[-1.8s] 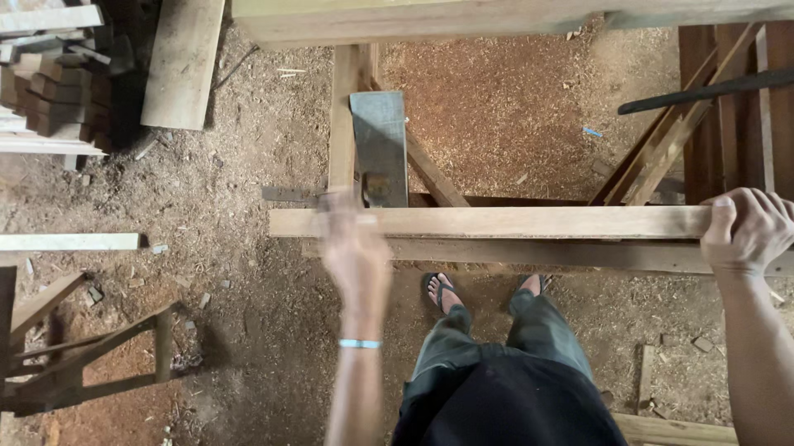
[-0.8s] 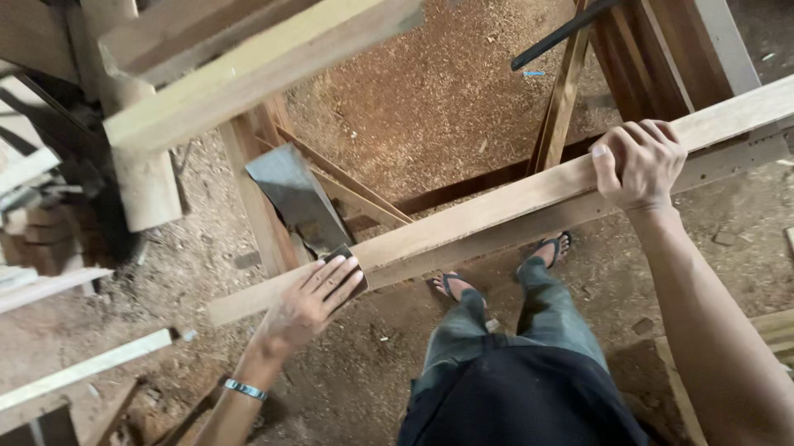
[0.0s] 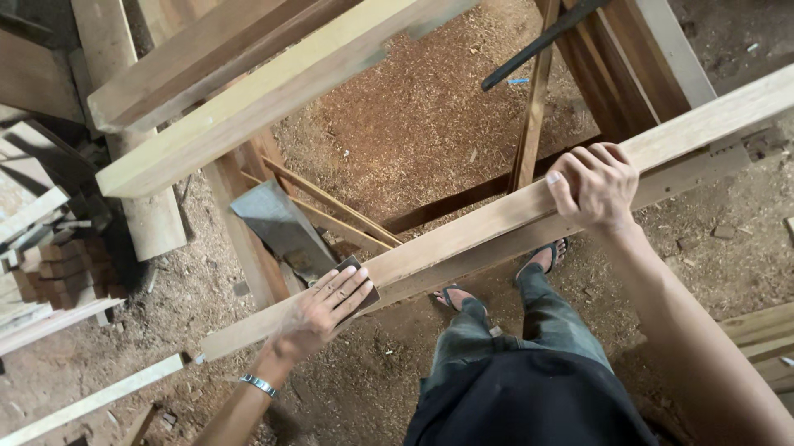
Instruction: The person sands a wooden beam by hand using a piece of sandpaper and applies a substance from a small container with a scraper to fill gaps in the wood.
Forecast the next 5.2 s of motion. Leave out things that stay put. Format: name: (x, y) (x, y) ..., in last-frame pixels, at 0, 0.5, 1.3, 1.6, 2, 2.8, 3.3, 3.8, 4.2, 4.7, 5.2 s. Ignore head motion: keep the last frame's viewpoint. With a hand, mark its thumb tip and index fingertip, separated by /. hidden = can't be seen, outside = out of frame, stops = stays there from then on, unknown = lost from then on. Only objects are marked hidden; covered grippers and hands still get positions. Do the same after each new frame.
long pale wooden beam: (511, 212) (521, 211) (503, 214) (510, 218) (525, 204) (493, 223) (493, 223) (479, 229) (477, 239) (478, 241) (484, 238)
dark folded sandpaper: (356, 281) (418, 261) (465, 232) (534, 202) (660, 131) (545, 253) (536, 253) (604, 194) (606, 197) (593, 187) (612, 171)
left hand: (345, 310)/(370, 283) (399, 285)/(429, 261) (459, 263)/(478, 225) (530, 234)/(548, 195) (662, 173)/(679, 129) (503, 245)/(520, 231) (509, 246)/(516, 264) (475, 254)/(440, 222) (468, 257)/(439, 229) (471, 255)/(443, 234) (473, 259)/(446, 236)
right hand: (554, 169)/(563, 174) (621, 146)/(598, 142) outside outside outside (562, 253)/(529, 221) (534, 252)/(524, 231) (594, 198)/(609, 209) (597, 211)/(603, 229) (592, 194)/(601, 188) (619, 189)/(625, 204)

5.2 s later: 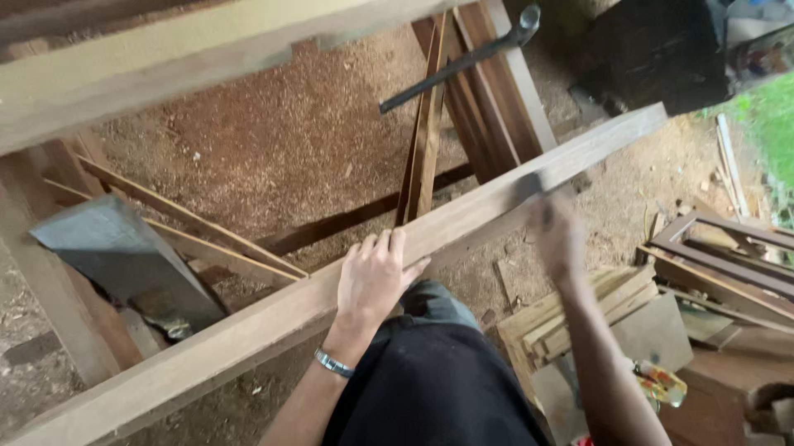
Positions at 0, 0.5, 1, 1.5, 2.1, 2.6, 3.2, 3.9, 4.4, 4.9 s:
long pale wooden beam: (409, 243) (407, 245) (413, 247) (416, 243) (406, 246) (404, 243) (401, 238) (406, 240) (365, 249) (364, 255)
dark folded sandpaper: (530, 188) (573, 180) (517, 205) (560, 182) (564, 183) (538, 185) (592, 195) (574, 198) (570, 172) (514, 158)
left hand: (427, 264)/(396, 239) (432, 263)/(400, 239) (437, 267)/(403, 239) (436, 264)/(401, 238) (435, 262)/(403, 233) (433, 260)/(397, 229) (454, 251)/(416, 206) (440, 224)/(415, 225) (429, 210)/(403, 218) (423, 209)/(402, 226)
right hand: (536, 204)/(535, 217) (563, 196)/(556, 212) (552, 197)/(543, 223) (574, 188)/(566, 212) (563, 193)/(564, 198) (549, 198)/(551, 185) (586, 212)/(573, 211) (574, 203)/(593, 180) (563, 200)/(565, 183) (513, 187)/(511, 153)

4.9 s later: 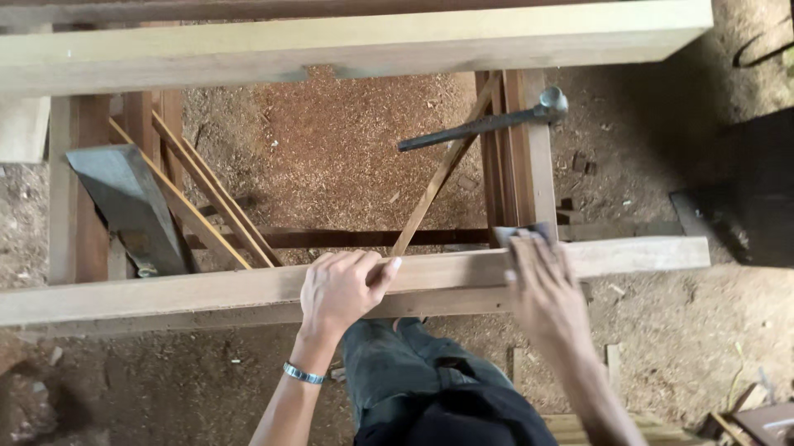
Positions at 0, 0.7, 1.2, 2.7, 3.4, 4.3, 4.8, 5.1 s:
long pale wooden beam: (354, 280) (336, 276) (329, 278) (371, 274) (393, 279) (396, 284) (424, 283) (418, 267)
dark folded sandpaper: (524, 240) (472, 251) (460, 249) (586, 236) (560, 247) (598, 265) (623, 261) (639, 250)
left hand: (396, 258)/(376, 266) (385, 252)/(362, 268) (380, 251)/(367, 267) (385, 250)/(370, 270) (385, 252)/(374, 258) (422, 299)/(396, 265) (428, 299)/(401, 266) (429, 290)/(394, 252)
right hand: (514, 269)/(522, 234) (472, 277)/(459, 247) (451, 273)/(438, 246) (555, 248)/(553, 231) (535, 270)/(561, 259) (576, 271)/(597, 247) (597, 265)/(618, 241) (607, 258)/(625, 229)

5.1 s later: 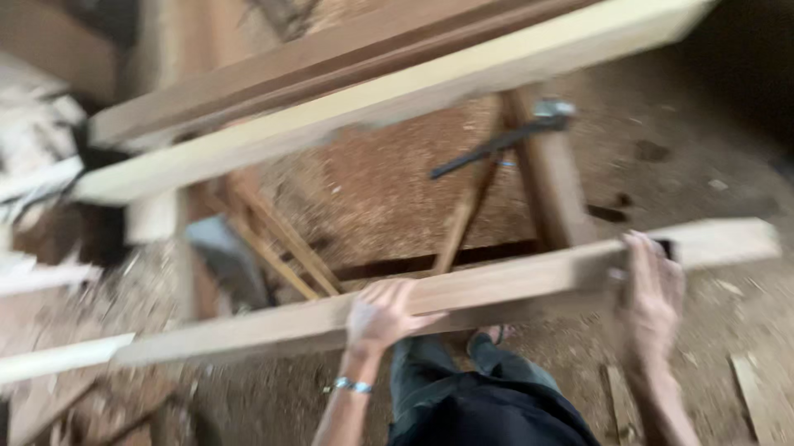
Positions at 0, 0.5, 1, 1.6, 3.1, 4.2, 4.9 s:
long pale wooden beam: (428, 297) (421, 308) (421, 297) (408, 293) (424, 317) (396, 333) (398, 305)
dark folded sandpaper: (650, 255) (607, 252) (588, 218) (555, 211) (579, 224) (557, 228) (580, 245)
scraper with black and yellow handle: (226, 314) (226, 314) (226, 314) (226, 314) (226, 314) (226, 314) (286, 280)
left hand: (445, 317)/(411, 286) (452, 320)/(424, 288) (443, 296)/(407, 287) (428, 277)/(403, 282) (278, 291)/(275, 296) (229, 301)/(218, 312) (217, 256)/(259, 238)
right hand: (617, 267)/(630, 235) (598, 260)/(610, 239) (592, 230)/(594, 216) (548, 209)/(554, 197) (581, 220)/(584, 209) (560, 234)/(566, 224) (611, 234)/(601, 232)

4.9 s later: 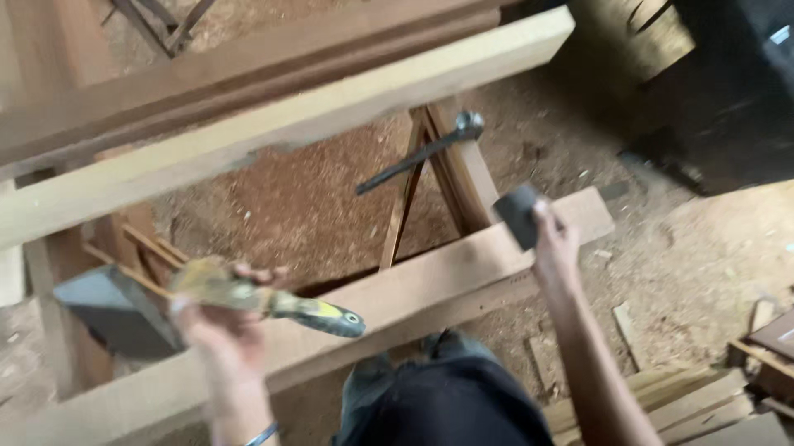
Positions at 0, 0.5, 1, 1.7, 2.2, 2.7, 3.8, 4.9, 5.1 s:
long pale wooden beam: (310, 337) (310, 337) (310, 337) (310, 337) (310, 337) (310, 337) (310, 337) (357, 287) (372, 277)
dark folded sandpaper: (521, 214) (440, 269) (363, 240) (271, 340) (239, 355) (233, 385) (222, 364) stops
scraper with black and yellow handle: (267, 301) (400, 288) (367, 308) (489, 262) (469, 332) (398, 365) (258, 353) (254, 353) (250, 352)
left hand: (180, 292)/(220, 263) (420, 280)/(411, 283) (351, 279)/(359, 285) (245, 344)/(246, 335) (211, 352)/(212, 342) (231, 385)/(234, 369) (266, 363)/(284, 334) (274, 362)/(291, 329) (268, 366)/(284, 337)
right hand: (540, 201)/(529, 201) (443, 263)/(437, 258) (412, 312)/(386, 290) (496, 279)/(502, 274) (467, 357)/(463, 348) (395, 399)/(388, 379) (611, 298)/(608, 283) (562, 175)/(561, 190) (563, 172)/(559, 186)

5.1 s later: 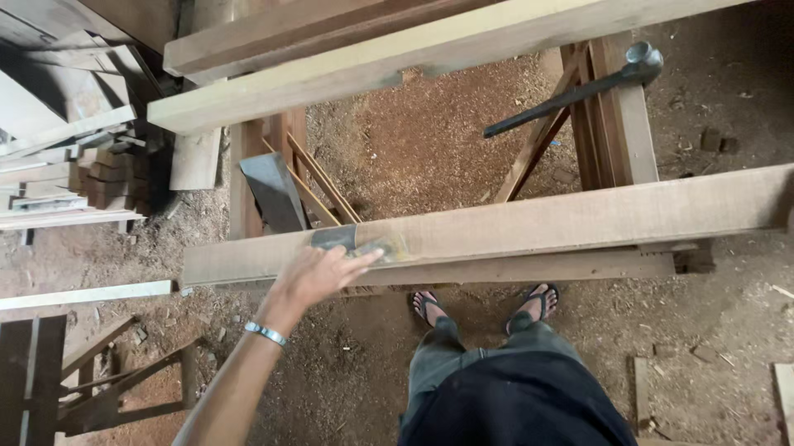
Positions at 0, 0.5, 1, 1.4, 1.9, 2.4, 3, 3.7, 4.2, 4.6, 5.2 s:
long pale wooden beam: (478, 233) (479, 230) (487, 229) (478, 233) (465, 233) (462, 251) (463, 252) (467, 252) (459, 252) (455, 249) (441, 251)
scraper with black and yellow handle: (356, 256) (341, 258) (344, 267) (379, 260) (380, 251) (393, 262) (432, 260) (488, 257) (494, 257) (472, 261) (528, 240)
left hand: (366, 273)/(384, 256) (346, 272)/(368, 256) (346, 285)/(363, 260) (382, 283)/(403, 261) (386, 267)/(411, 245) (400, 278)/(422, 254) (430, 276)/(453, 255) (495, 267)/(518, 252) (504, 267)/(521, 251) (478, 272)/(498, 256) (539, 252)/(555, 234)
right hand: (776, 167)/(764, 189) (783, 168)/(768, 190) (791, 163)/(771, 186) outside/(779, 186) outside/(789, 194) outside/(785, 192) outside/(780, 187) outside/(775, 186) (792, 189)/(771, 182) (791, 181)/(774, 176) (783, 183)/(767, 175)

